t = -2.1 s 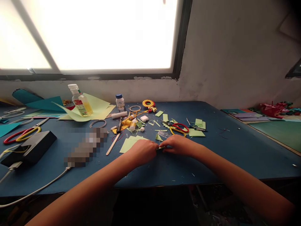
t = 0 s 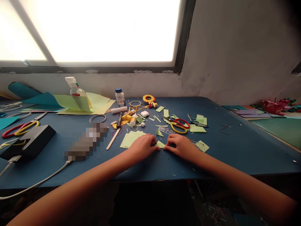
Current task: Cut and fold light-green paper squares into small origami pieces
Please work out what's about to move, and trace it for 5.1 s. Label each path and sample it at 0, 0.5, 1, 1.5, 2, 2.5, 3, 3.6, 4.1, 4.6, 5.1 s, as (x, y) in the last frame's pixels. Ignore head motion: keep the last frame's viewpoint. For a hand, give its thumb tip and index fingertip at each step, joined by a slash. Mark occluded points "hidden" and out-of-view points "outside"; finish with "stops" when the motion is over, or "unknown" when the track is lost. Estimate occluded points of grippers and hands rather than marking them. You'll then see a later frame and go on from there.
small folded light-green paper triangle: (160, 144) (161, 144) (160, 136) (161, 134) (164, 131) (162, 135) (164, 133) (168, 127) (164, 130) hidden hidden
light-green paper square: (132, 138) (132, 138) (132, 138) (132, 138) (132, 138) (132, 138) (132, 138) (132, 138) (140, 140) (144, 138) (146, 129)
light-green paper square: hidden hidden hidden hidden hidden hidden hidden hidden hidden (143, 140) (153, 145)
left hand: (159, 148)/(156, 145) (158, 147)/(156, 145) (164, 140)/(160, 144) (164, 140)/(158, 136) (163, 136)/(162, 134) (165, 137)/(161, 140) (163, 135)/(161, 137) (150, 130)/(148, 124) (138, 142)/(139, 133) (145, 134)/(145, 132) (147, 125)/(145, 125)
right hand: (165, 148)/(167, 148) (163, 147)/(163, 144) (163, 139)/(163, 137) (162, 137)/(164, 142) (164, 133)/(165, 140) (163, 135)/(164, 144) (162, 137)/(165, 145) (165, 122)/(168, 131) (163, 126)/(172, 131) (156, 139)/(153, 132) (156, 141)/(154, 130)

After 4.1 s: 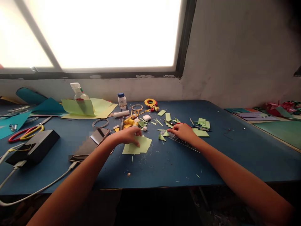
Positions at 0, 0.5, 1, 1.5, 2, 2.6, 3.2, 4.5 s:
light-green paper square: (143, 144) (147, 143) (150, 134) (153, 136) (157, 133) (158, 134) (157, 134) (157, 145)
light-green paper square: hidden (148, 145) (158, 152) stops
left hand: (141, 146)/(141, 137) (148, 138)/(148, 136) (150, 130)/(147, 129) (154, 132)/(153, 132) (158, 138)/(158, 133) (161, 140)/(159, 137) (159, 137)/(159, 139) (162, 151)/(161, 154)
right hand: (166, 129)/(175, 135) (159, 143)/(155, 136) (159, 146)/(156, 134) (161, 139)/(158, 138) (161, 134)/(161, 130) (162, 132)/(162, 133) (162, 131)/(162, 133) (158, 142)/(157, 143)

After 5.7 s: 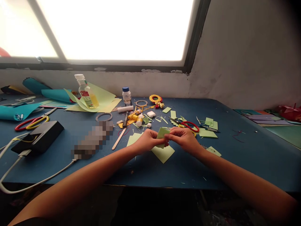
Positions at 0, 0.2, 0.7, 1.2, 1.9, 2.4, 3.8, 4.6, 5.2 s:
light-green paper square: (163, 136) (179, 114) (167, 131) (164, 130) (166, 128) (167, 128) (168, 136) (166, 155) (164, 138)
left hand: (170, 140)/(169, 143) (167, 139)/(166, 140) (169, 137)/(169, 138) (164, 130)/(165, 131) (162, 124)/(163, 128) (162, 125)/(163, 128) (167, 134)/(167, 133) (169, 163)/(162, 164) (171, 142)/(169, 144)
right hand: (165, 137)/(166, 140) (182, 116)/(183, 119) (171, 126)/(170, 128) (173, 130)/(171, 130) (174, 130)/(173, 129) (175, 130)/(174, 132) (174, 133)/(173, 136) (168, 150)/(168, 154) (169, 140)/(169, 141)

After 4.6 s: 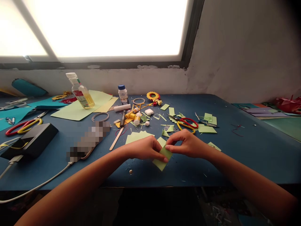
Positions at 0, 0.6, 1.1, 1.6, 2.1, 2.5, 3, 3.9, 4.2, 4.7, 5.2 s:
light-green paper square: (165, 154) (162, 136) (166, 141) (166, 142) (167, 141) (168, 128) (167, 128) (165, 130) (165, 129) (161, 123) (158, 122)
left hand: (168, 162)/(161, 163) (169, 141)/(168, 143) (171, 146)/(170, 147) (172, 146)/(169, 151) (173, 151)/(167, 154) (168, 138)/(166, 141) (165, 129)/(165, 125) (164, 132)/(164, 128) (164, 132)/(164, 128) (159, 124)/(151, 118) (165, 130)/(161, 117)
right hand: (166, 149)/(167, 152) (167, 139)/(167, 139) (185, 113)/(185, 115) (177, 122)/(175, 123) (163, 142)/(162, 143) (172, 127)/(172, 125) (172, 124)/(172, 126) (173, 126)/(170, 127) (174, 126)/(170, 127) (169, 129)/(166, 130) (177, 125)/(178, 125)

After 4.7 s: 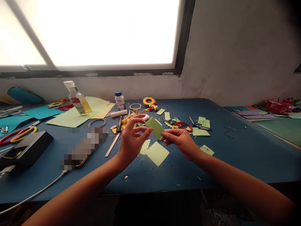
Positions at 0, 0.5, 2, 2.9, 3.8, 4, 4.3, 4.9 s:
light-green paper square: (155, 128) (152, 127) (143, 121) stops
scissors with red and yellow handles: (181, 126) (179, 130) (165, 145) stops
left hand: (153, 129)/(145, 123) (159, 135)/(155, 122) (149, 132)/(146, 112) (151, 135)/(148, 115) stops
right hand: (163, 134)/(160, 135) (171, 130)/(173, 129) (173, 159)/(162, 150) (172, 156)/(162, 151) (169, 151)/(162, 151) (167, 151)/(163, 152) (166, 148)/(163, 152) (160, 146)/(164, 152)

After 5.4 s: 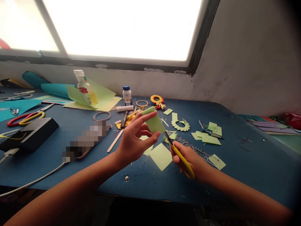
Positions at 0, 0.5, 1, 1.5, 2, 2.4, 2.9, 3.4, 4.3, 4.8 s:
light-green paper square: (153, 122) (158, 127) (161, 131) (162, 132) (162, 132) (162, 132) (161, 139) (159, 154) (162, 153) (161, 154)
scissors with red and yellow handles: (176, 150) (178, 150) (178, 150) (179, 151) (178, 150) (178, 150) (182, 141) (186, 141) (190, 139) (187, 142)
left hand: (161, 136)/(159, 112) (163, 141)/(162, 114) (165, 148)/(168, 118) (165, 147)/(167, 119) (164, 146)/(167, 119) (165, 146)/(166, 118) (165, 139)/(167, 126) (172, 145)/(166, 132) (170, 140)/(167, 134) (165, 145)/(167, 145)
right hand: (167, 155)/(172, 156) (183, 163)/(172, 155) (187, 168)/(173, 158) (184, 165)/(174, 158) (184, 161)/(173, 159) (180, 159)/(173, 159) (184, 148)/(174, 150) (171, 147)/(176, 144) (174, 147)/(180, 144) (171, 148)/(177, 144)

